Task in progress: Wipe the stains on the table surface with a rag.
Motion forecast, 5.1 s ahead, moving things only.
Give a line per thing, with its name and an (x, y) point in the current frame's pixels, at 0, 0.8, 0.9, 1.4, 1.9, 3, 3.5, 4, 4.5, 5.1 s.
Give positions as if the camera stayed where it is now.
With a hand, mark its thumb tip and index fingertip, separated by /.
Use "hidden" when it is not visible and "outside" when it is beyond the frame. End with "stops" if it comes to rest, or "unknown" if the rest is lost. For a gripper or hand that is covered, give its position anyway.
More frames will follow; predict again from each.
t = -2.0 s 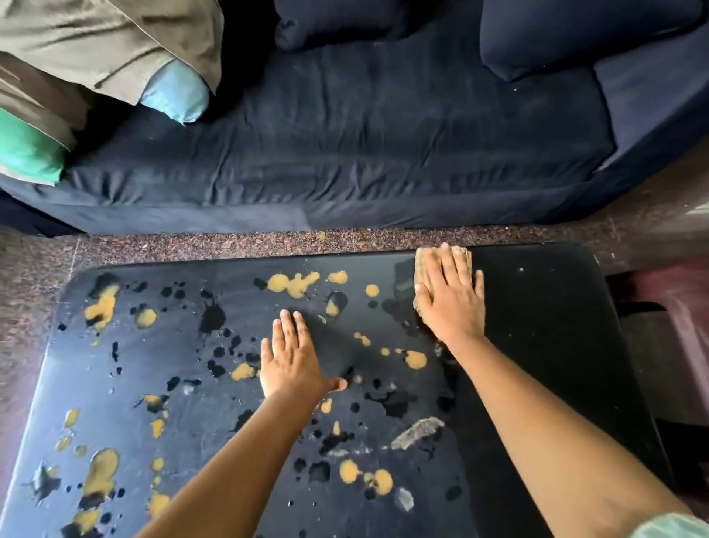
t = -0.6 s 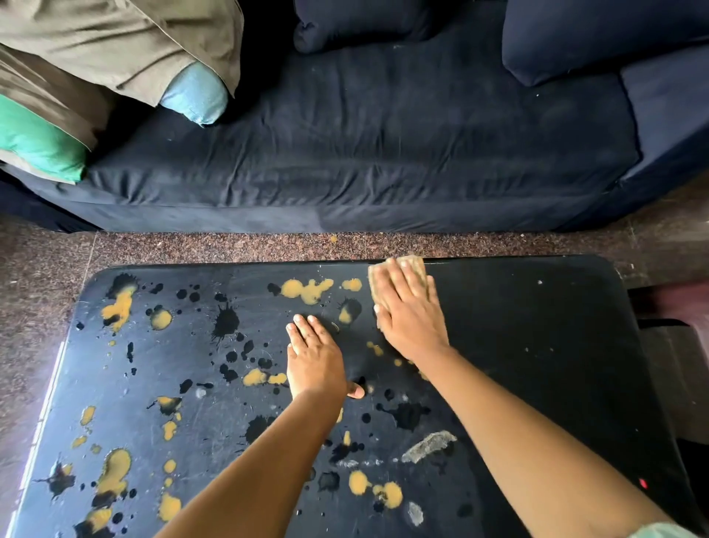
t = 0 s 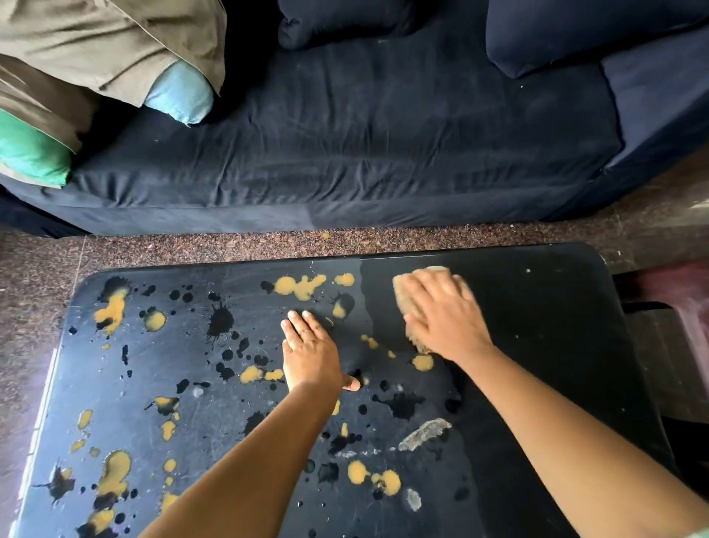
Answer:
folded tan rag: (428, 297) (416, 325) (450, 319) (443, 336) (400, 361) (464, 407) (415, 465) (398, 491) (415, 514) (435, 516)
left hand: (358, 383)/(301, 310) (359, 383)/(301, 310) (360, 383)/(302, 310) (359, 385)/(302, 309) (358, 384)/(302, 309) (360, 470)/(301, 414) (362, 535)/(287, 458) stops
right hand: (413, 316)/(412, 279) (409, 350)/(399, 311) (430, 335)/(442, 297) (412, 352)/(425, 315) (378, 384)/(382, 342) (442, 432)/(447, 389) (399, 503)/(393, 452) outside/(376, 489) outside/(395, 511) outside/(419, 505)

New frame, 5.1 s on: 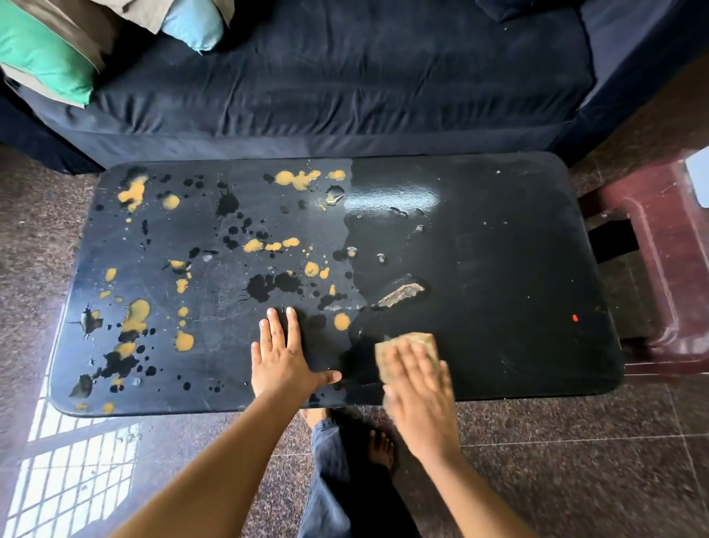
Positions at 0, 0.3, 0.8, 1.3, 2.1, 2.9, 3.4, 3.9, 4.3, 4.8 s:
folded tan rag: (407, 358) (373, 364) (368, 369) (325, 321) (324, 175) (336, 168) (317, 167) (293, 172) (294, 174) (315, 182)
left hand: (342, 367)/(284, 304) (311, 346)/(286, 302) (289, 341)/(284, 300) (255, 309)/(265, 277) (282, 211)/(247, 157) (283, 215)/(248, 161) (282, 215)/(248, 161) (281, 214)/(248, 161) (282, 213)/(248, 160) (268, 214)/(249, 159)
right hand: (392, 390)/(394, 351) (343, 405)/(360, 354) (357, 410)/(347, 363) (316, 322)/(322, 290) (297, 183)/(313, 158) (310, 174)/(327, 148) (293, 174)/(305, 144) (275, 183)/(279, 154) (279, 187)/(280, 154) (306, 193)/(302, 163)

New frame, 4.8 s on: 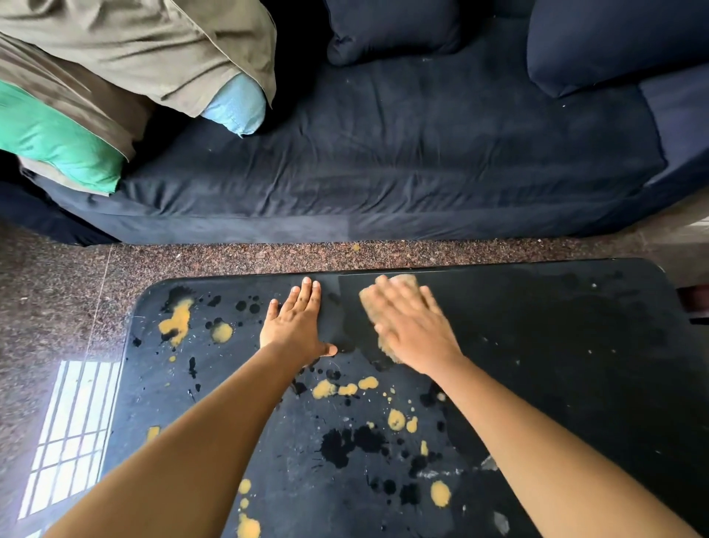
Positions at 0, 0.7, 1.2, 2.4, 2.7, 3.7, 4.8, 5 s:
folded tan rag: (393, 306) (365, 308) (378, 288) (372, 305) (414, 349) (364, 410) (417, 438) (377, 464)
left hand: (338, 344)/(313, 276) (337, 344)/(311, 275) (336, 343)/(312, 276) (340, 400)/(303, 346) (352, 464)/(296, 409) (350, 472)/(298, 405) (348, 526)/(300, 445) (347, 528)/(301, 441)
right hand: (383, 320)/(377, 283) (352, 329)/(345, 287) (364, 300)/(364, 265) (353, 313)/(354, 277) (402, 362)/(400, 324) (346, 445)/(346, 394) (378, 467)/(398, 415) (366, 502)/(357, 443)

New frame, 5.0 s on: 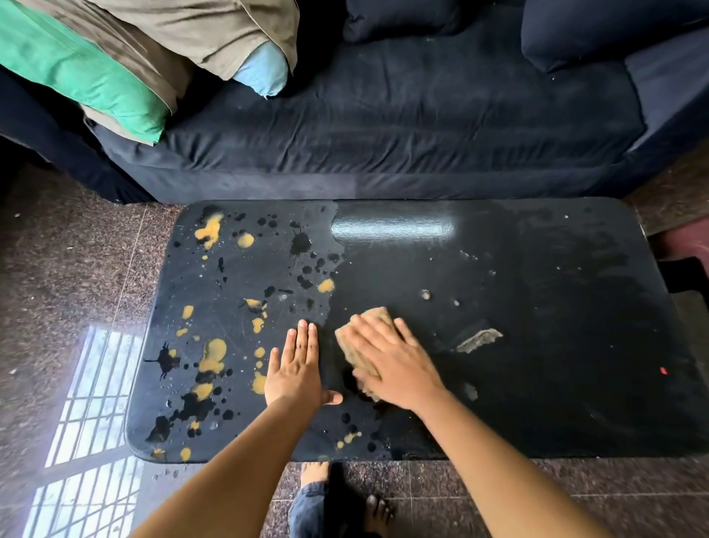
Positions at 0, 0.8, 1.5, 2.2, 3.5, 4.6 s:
folded tan rag: (368, 341) (389, 362) (369, 396) (402, 416) (323, 401) (337, 229)
left hand: (341, 390)/(306, 319) (342, 393)/(307, 321) (320, 415)/(302, 346) (319, 417)/(303, 347) (285, 387)/(281, 343) (275, 281)/(273, 236)
right hand: (358, 368)/(352, 324) (378, 390)/(376, 349) (360, 431)/(354, 385) (381, 461)/(388, 400) (307, 446)/(305, 391) (322, 232)/(334, 206)

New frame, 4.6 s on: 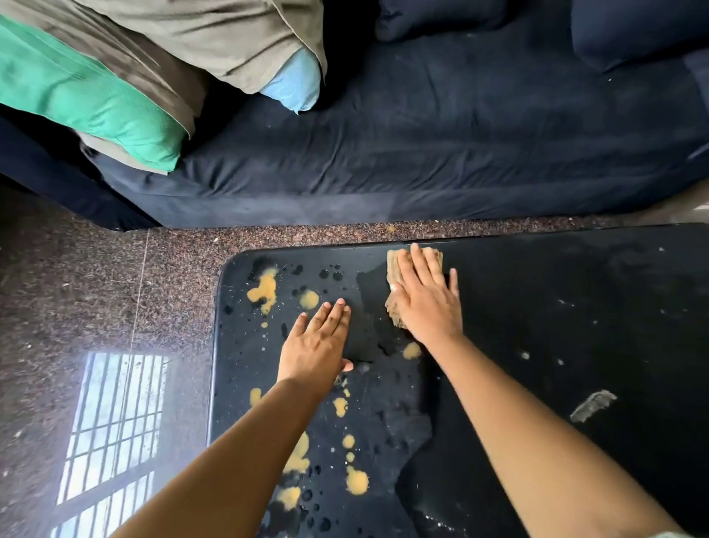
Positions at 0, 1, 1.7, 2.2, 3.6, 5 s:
folded tan rag: (414, 280) (360, 261) (372, 257) (349, 279) (426, 347) (419, 363)
left hand: (354, 350)/(345, 296) (345, 349)/(329, 297) (324, 354)/(305, 305) (316, 358)/(305, 305) (330, 410)/(304, 334) (325, 413)/(301, 341)
right hand: (398, 285)/(406, 251) (345, 277)/(341, 240) (349, 266)/(359, 231) (334, 302)/(332, 263) (407, 364)/(415, 325) (393, 380)/(402, 339)

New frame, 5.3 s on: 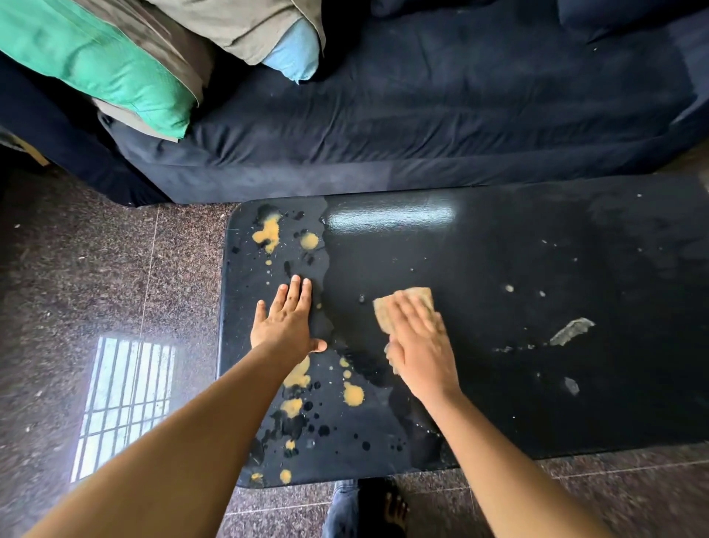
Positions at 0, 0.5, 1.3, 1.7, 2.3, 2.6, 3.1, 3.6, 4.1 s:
folded tan rag: (404, 315) (399, 334) (405, 386) (430, 398) (453, 419) (383, 426) (320, 431) (261, 439) (242, 448)
left hand: (325, 339)/(302, 275) (324, 336)/(301, 274) (321, 433)/(239, 391) (321, 443)/(234, 400) (323, 442)/(237, 393) (260, 437)/(206, 413) (205, 446)/(212, 422) (161, 443)/(200, 420) (147, 438)/(192, 420)
right hand: (396, 340)/(392, 304) (383, 351)/(387, 319) (390, 419)/(390, 368) (418, 435)/(414, 387) (445, 477)/(440, 411) (361, 492)/(368, 414) (318, 490)/(298, 431) (278, 489)/(229, 474) (257, 476)/(218, 474)

